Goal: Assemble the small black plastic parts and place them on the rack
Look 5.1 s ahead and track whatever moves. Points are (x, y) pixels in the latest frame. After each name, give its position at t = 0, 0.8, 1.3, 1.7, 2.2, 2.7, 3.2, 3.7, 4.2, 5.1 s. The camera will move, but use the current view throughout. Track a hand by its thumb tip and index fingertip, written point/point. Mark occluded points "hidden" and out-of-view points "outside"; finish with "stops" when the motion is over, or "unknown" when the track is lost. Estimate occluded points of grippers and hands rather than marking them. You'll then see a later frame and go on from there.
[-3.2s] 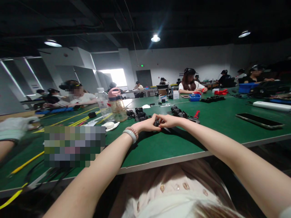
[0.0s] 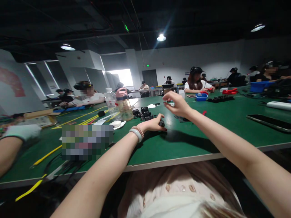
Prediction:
right hand: (166, 105)/(163, 101) (166, 127)/(163, 121) (166, 127)/(163, 121) (166, 127)/(163, 121) (166, 127)/(163, 122) (165, 126)/(163, 122) (165, 126)/(163, 121) (165, 125)/(163, 122) (165, 124)/(163, 122) (166, 128)/(162, 121)

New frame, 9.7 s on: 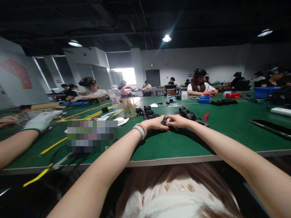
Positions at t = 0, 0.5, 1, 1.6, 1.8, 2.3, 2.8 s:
left hand: (169, 130)/(167, 121) (169, 130)/(167, 122) (169, 130)/(167, 121) (168, 130)/(168, 121) (168, 130)/(168, 121) (169, 130)/(168, 118) (168, 128)/(167, 110)

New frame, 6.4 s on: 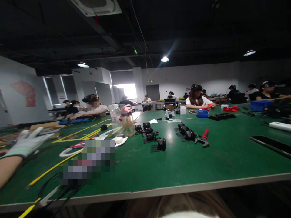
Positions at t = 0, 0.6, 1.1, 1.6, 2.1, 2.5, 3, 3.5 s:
small black plastic assembly: (161, 144) (161, 144) (161, 144) (161, 144) (161, 144) (163, 144) (166, 144) (168, 142)

